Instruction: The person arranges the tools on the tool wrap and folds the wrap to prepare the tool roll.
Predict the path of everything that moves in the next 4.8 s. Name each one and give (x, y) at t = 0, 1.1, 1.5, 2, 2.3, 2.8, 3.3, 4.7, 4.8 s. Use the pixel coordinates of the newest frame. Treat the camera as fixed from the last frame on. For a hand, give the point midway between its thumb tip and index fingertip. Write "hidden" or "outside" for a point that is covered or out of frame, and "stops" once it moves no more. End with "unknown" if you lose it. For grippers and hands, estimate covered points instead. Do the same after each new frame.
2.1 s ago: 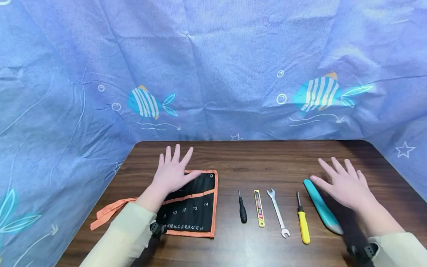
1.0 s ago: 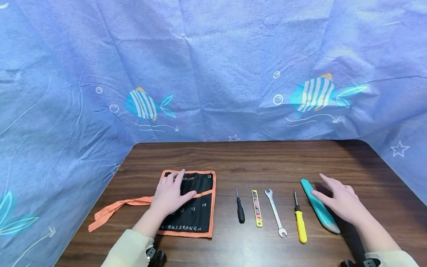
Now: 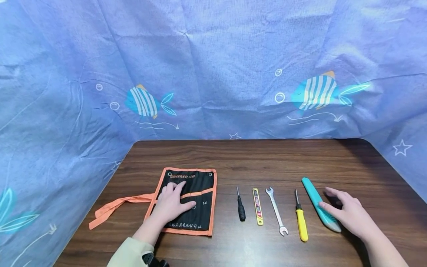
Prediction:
black tool wrap with orange trim: (183, 201) (185, 196) (186, 195) stops
teal utility knife: (320, 205) (320, 205) (320, 205) (320, 205) (320, 205) (319, 204) (322, 201) (293, 183) (285, 183)
left hand: (189, 193) (190, 194) (191, 199) (185, 202) (185, 201) (191, 205) (193, 209) (193, 218) (194, 218)
right hand: (324, 197) (325, 201) (325, 201) (325, 201) (325, 203) (321, 204) (326, 204) (296, 187) (289, 187)

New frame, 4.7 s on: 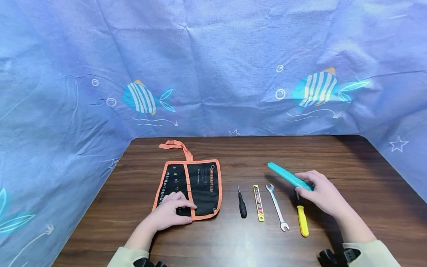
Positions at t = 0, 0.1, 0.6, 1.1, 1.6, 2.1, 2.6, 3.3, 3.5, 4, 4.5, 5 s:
teal utility knife: (294, 179) (286, 180) (264, 185) (244, 196) (233, 207) (222, 211) (213, 211) (206, 211) (205, 211) (201, 211) (197, 210) (197, 210)
right hand: (297, 183) (290, 183) (267, 188) (247, 199) (235, 209) (221, 215) (211, 215) (218, 212) (225, 213) (221, 212) (213, 211) (206, 211)

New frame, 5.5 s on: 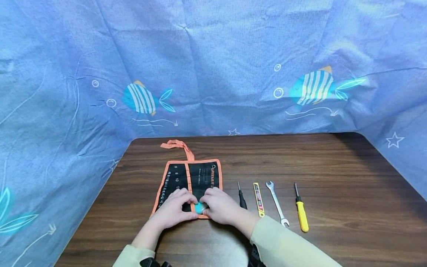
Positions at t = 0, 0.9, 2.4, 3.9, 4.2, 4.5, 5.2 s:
yellow-handled screwdriver: (301, 209) (301, 209) (304, 208) (280, 184) (268, 182) (253, 183) (226, 192)
right hand: (201, 209) (233, 194) (304, 203) (281, 188) (271, 185) (255, 187) (228, 195)

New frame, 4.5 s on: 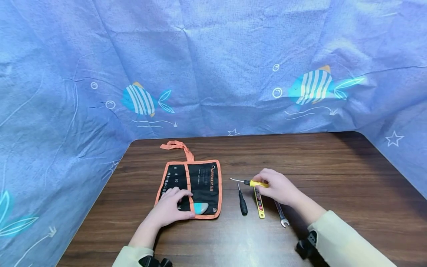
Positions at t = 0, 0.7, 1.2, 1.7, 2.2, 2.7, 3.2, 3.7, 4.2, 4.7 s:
yellow-handled screwdriver: (253, 183) (226, 192) (213, 196) (207, 196) (207, 195) (201, 196) (204, 196) (198, 196) stops
right hand: (255, 187) (228, 195) (215, 198) (207, 198) (207, 198) (203, 198) (215, 198) (207, 199) (203, 198) (210, 197)

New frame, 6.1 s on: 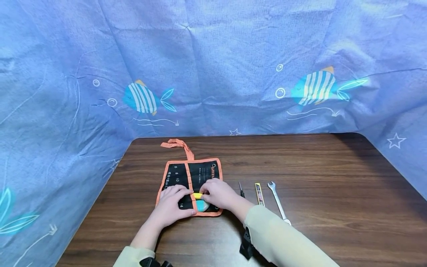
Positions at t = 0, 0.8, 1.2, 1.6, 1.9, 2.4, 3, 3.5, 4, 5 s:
left hand: (195, 203) (196, 196) stops
right hand: (200, 197) (245, 184) (265, 187) (278, 193) (282, 197) (283, 206) (283, 209) (287, 210) (287, 212) (283, 210)

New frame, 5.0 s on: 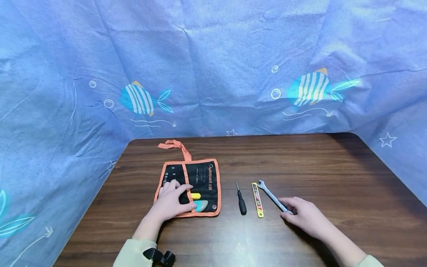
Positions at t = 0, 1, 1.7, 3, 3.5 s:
silver open-end wrench: (275, 200) (278, 196) (283, 188) (239, 178) (222, 184)
right hand: (280, 209) (281, 203) (289, 193) (246, 183) (228, 187)

